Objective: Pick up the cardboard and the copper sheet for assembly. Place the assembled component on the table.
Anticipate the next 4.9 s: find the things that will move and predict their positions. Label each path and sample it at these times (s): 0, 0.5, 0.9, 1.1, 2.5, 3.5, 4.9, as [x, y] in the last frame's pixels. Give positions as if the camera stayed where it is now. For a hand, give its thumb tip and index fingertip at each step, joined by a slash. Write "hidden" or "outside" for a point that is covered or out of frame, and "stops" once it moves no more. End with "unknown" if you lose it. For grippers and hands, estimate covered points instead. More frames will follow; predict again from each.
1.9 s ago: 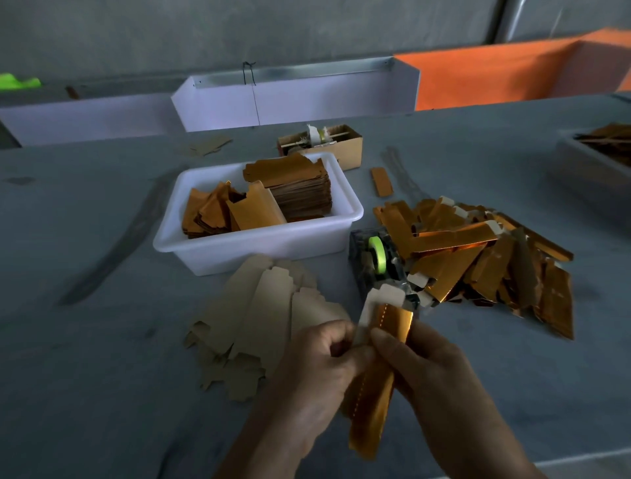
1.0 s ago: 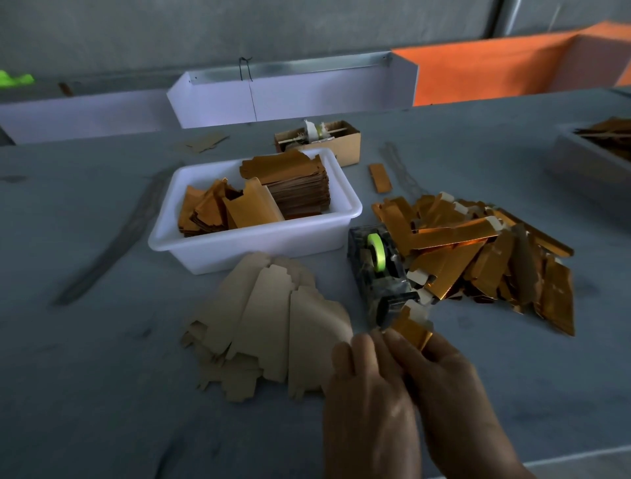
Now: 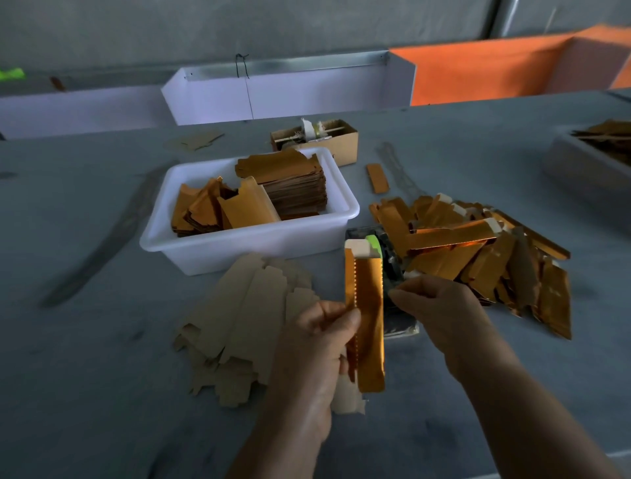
copper foil cardboard carton: [366, 316] [389, 312] [396, 308] [398, 310] [398, 333] [417, 298] [492, 245]
copper foil cardboard carton: [301, 304] [301, 304] [301, 304] [301, 304] [301, 304] [323, 343] [348, 340]
left hand: [359, 313]/[361, 323] [382, 302]/[385, 309] [390, 295]/[390, 301] [391, 292]/[390, 299] [389, 317]/[400, 323] [328, 320]/[308, 318] [359, 321]/[349, 313]
right hand: [388, 291]/[388, 293] [401, 296]/[400, 304] [401, 303]/[400, 310] [404, 307]/[399, 312] [389, 320]/[410, 309] [417, 277]/[411, 264] [369, 335]/[363, 335]

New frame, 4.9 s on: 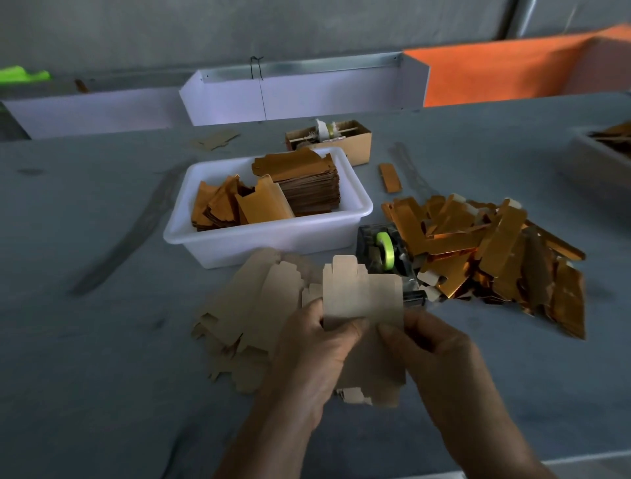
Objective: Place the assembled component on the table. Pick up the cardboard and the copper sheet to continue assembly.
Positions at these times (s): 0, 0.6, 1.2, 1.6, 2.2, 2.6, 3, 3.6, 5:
copper foil cardboard carton: [363, 328] [366, 331] [384, 359] [404, 321] [352, 307] [386, 307] [400, 304] [408, 305] [416, 302]
left hand: [372, 313]/[362, 305] [372, 316]/[387, 325] [376, 325]/[373, 312] [405, 389]/[394, 367] [343, 303]/[351, 307] [377, 299]/[382, 310] [388, 297]/[395, 304] [397, 289]/[399, 297] [408, 294]/[408, 302]
right hand: [382, 326]/[376, 326] [370, 328]/[373, 323] [382, 330]/[373, 320] [384, 322]/[373, 339] [432, 274]/[428, 283] [400, 283]/[401, 290] [411, 278]/[402, 285] [411, 300]/[412, 308] [431, 320]/[428, 322]

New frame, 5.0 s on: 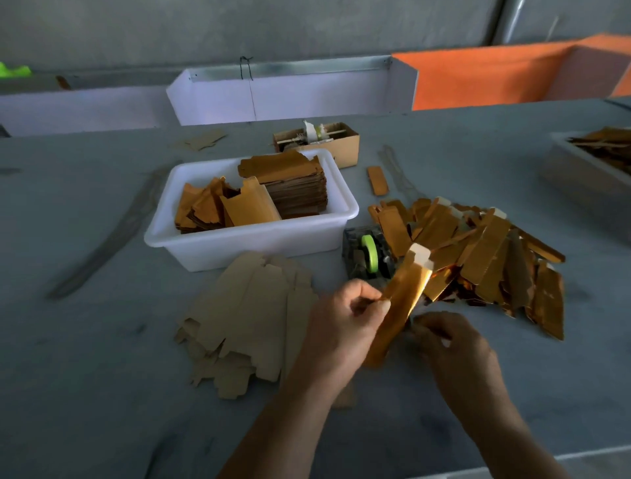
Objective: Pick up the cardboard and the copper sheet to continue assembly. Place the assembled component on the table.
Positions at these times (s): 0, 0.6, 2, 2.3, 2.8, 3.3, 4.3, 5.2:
copper foil cardboard carton: [398, 306] [396, 325] [396, 308] [397, 318] [399, 331] [462, 229] [472, 248] [472, 248]
copper foil cardboard carton: [300, 314] [300, 314] [300, 314] [300, 314] [300, 314] [320, 339] [346, 332] [357, 333]
left hand: [392, 298]/[391, 307] [392, 315]/[392, 313] [386, 309]/[391, 321] [377, 313]/[393, 331] [389, 342]/[393, 330] [308, 304]/[301, 306] [335, 308]/[326, 319] [371, 320]/[380, 331]
right hand: [415, 323]/[412, 326] [401, 323]/[387, 306] [389, 325]/[412, 301] [394, 331]/[391, 317] [394, 341]/[404, 335] [475, 196]/[464, 204] [373, 328]/[364, 316] [372, 339]/[364, 316]

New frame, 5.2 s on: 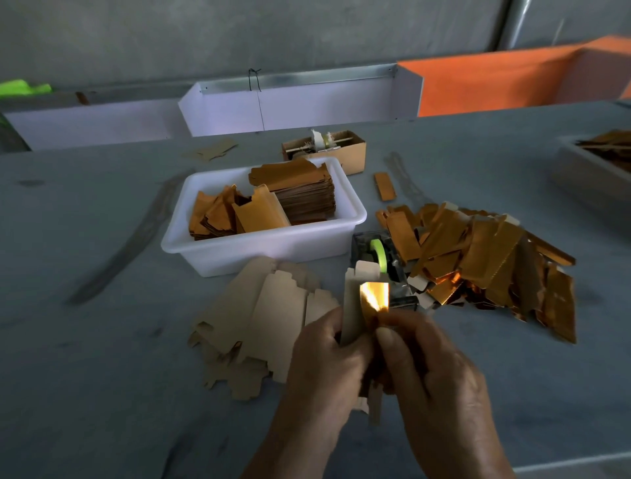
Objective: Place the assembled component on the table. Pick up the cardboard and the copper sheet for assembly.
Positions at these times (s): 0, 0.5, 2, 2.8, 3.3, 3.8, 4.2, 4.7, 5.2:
copper foil cardboard carton: [367, 331] [385, 365] [361, 352] [389, 317] [394, 309] [396, 310] [397, 310] [402, 318] [400, 310]
left hand: [380, 321]/[389, 332] [385, 340]/[400, 352] [352, 340]/[355, 342] [382, 311]/[383, 316] [386, 302]/[387, 307] [388, 291]/[388, 294] [390, 289]/[390, 293] [392, 314]/[391, 322] [395, 305]/[393, 308]
right hand: [381, 337]/[373, 316] [374, 348]/[368, 336] [423, 302]/[418, 300] [404, 287]/[396, 292] [401, 305]/[404, 314] [405, 304]/[405, 312] [406, 306]/[408, 315] [404, 313]/[409, 323] [417, 300]/[414, 307]

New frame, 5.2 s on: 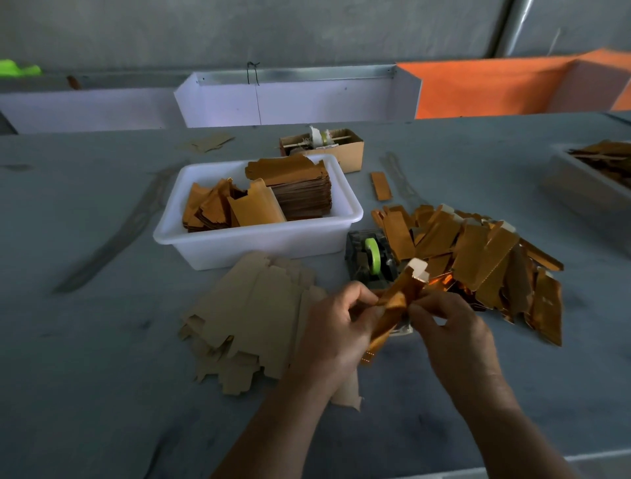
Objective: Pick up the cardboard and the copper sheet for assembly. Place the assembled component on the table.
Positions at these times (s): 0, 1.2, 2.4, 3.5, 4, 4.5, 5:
copper foil cardboard carton: [394, 308] [399, 336] [408, 325] [484, 257] stops
copper foil cardboard carton: [268, 316] [268, 316] [268, 316] [271, 301] [311, 323] [356, 324] [357, 321]
left hand: [389, 303]/[387, 306] [416, 323]/[408, 324] [390, 339]/[394, 339] [324, 319]/[296, 287] [297, 291]/[293, 296] [366, 318]/[353, 303] [366, 309]/[353, 297]
right hand: [411, 299]/[408, 305] [402, 327]/[417, 311] [398, 342]/[388, 332] [456, 281]/[459, 269] [414, 312]/[407, 305] [377, 328]/[363, 320] [375, 323]/[369, 323]

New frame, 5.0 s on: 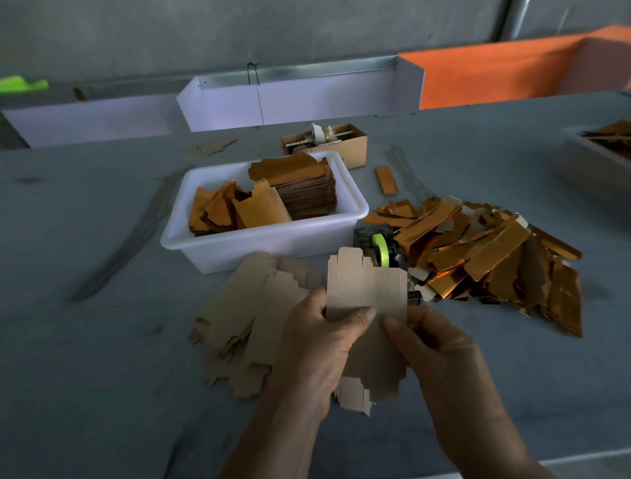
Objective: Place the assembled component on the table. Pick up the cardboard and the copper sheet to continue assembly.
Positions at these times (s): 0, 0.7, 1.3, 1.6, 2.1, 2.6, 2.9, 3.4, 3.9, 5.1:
copper foil cardboard carton: [366, 321] [360, 318] [393, 360] [390, 353] [407, 334] [400, 387] [384, 348] [358, 329] [366, 313] [414, 316]
left hand: [374, 307]/[361, 295] [371, 305]/[381, 313] [391, 330]/[383, 326] [377, 327]/[373, 328] [379, 366]/[380, 357] [396, 381]/[394, 380] [377, 335]/[382, 350] [350, 309]/[358, 320] [358, 300]/[367, 313] [405, 296]/[409, 305]
right hand: [384, 322]/[378, 322] [379, 334]/[372, 318] [388, 332]/[373, 326] [388, 329]/[377, 328] [386, 323]/[373, 334] [414, 333]/[411, 329] [429, 288]/[408, 305] [393, 285]/[391, 291] [406, 291]/[408, 297] [449, 306]/[442, 308]

